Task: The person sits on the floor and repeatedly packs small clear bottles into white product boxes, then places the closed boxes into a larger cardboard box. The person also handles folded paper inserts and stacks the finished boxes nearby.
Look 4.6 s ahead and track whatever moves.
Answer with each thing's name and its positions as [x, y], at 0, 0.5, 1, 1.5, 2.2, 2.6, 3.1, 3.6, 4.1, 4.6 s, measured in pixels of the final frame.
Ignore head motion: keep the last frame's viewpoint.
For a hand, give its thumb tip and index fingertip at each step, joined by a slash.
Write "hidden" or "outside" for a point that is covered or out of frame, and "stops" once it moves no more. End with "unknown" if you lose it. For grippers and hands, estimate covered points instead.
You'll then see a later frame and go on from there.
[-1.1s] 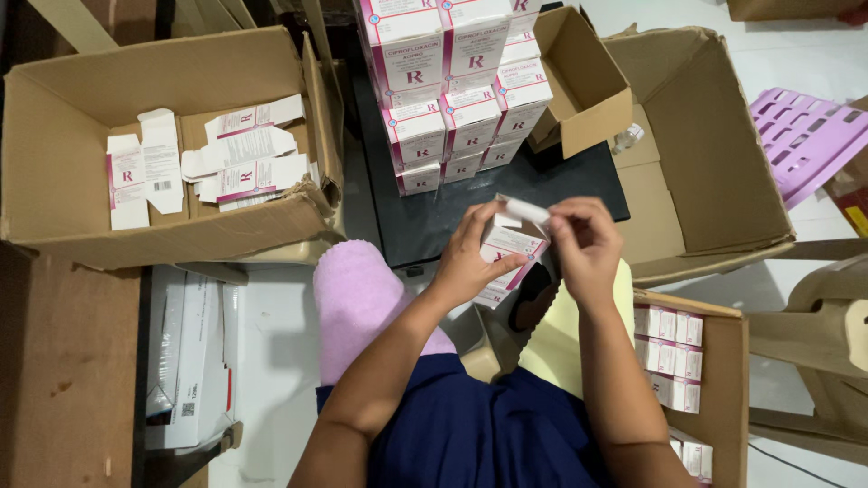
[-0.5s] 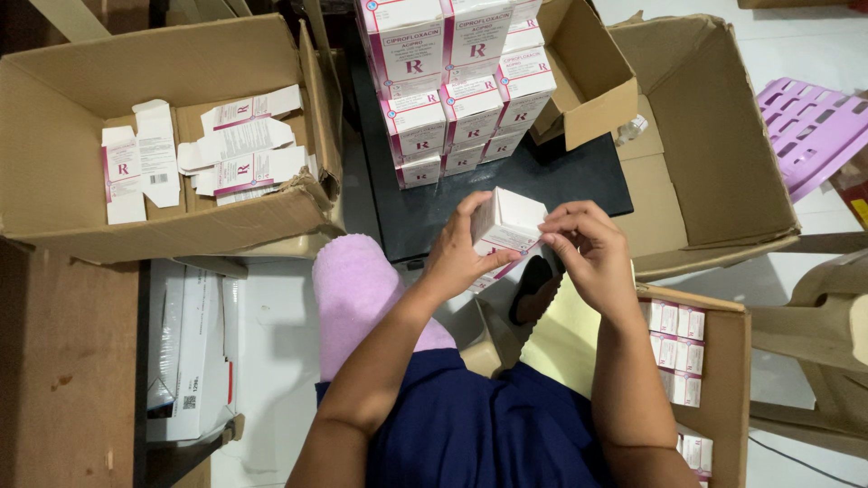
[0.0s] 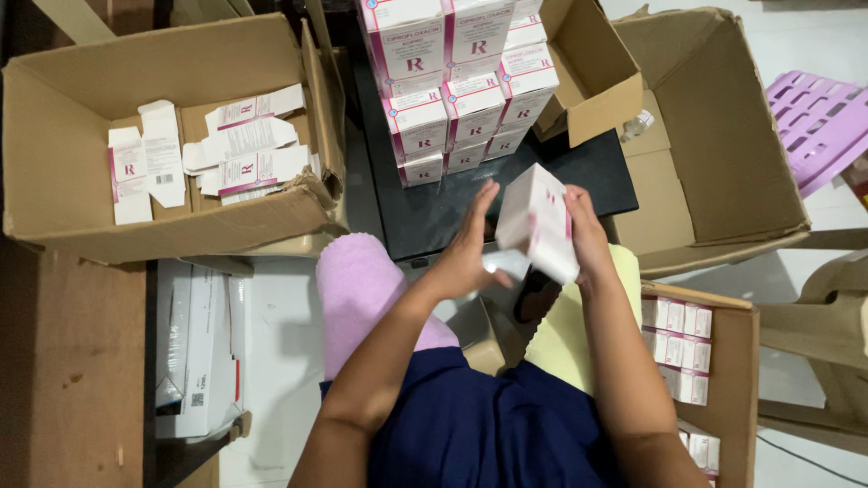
white and pink product box: [534, 224] [482, 174] [495, 175] stops
small brown cardboard box: [590, 70] [590, 70] [619, 72] [669, 128] [622, 98] [600, 64] stops
folded white paper insert: hidden hidden [577, 92] [577, 92] [695, 107] [757, 148] [671, 141] [566, 126] [643, 167] [695, 114]
small clear bottle: hidden hidden hidden hidden hidden [610, 98] [610, 98] [583, 110] [603, 127] [646, 164]
left hand: [509, 280]/[490, 183] [496, 206]/[452, 162] [565, 233]/[575, 199] [582, 182]/[588, 161] [587, 145]/[586, 124] [657, 150]/[675, 114] [664, 101]/[670, 87] [651, 119]/[657, 105] [668, 107]/[672, 93] [643, 212]/[615, 150]
right hand: [569, 195]/[556, 194] [553, 186]/[552, 173] [586, 152]/[589, 143] [621, 163]/[630, 152] [669, 144]/[684, 128] [710, 176]/[719, 165] [636, 168]/[642, 164] [571, 143]/[572, 125] [632, 175]/[631, 168] [668, 166]/[659, 151]

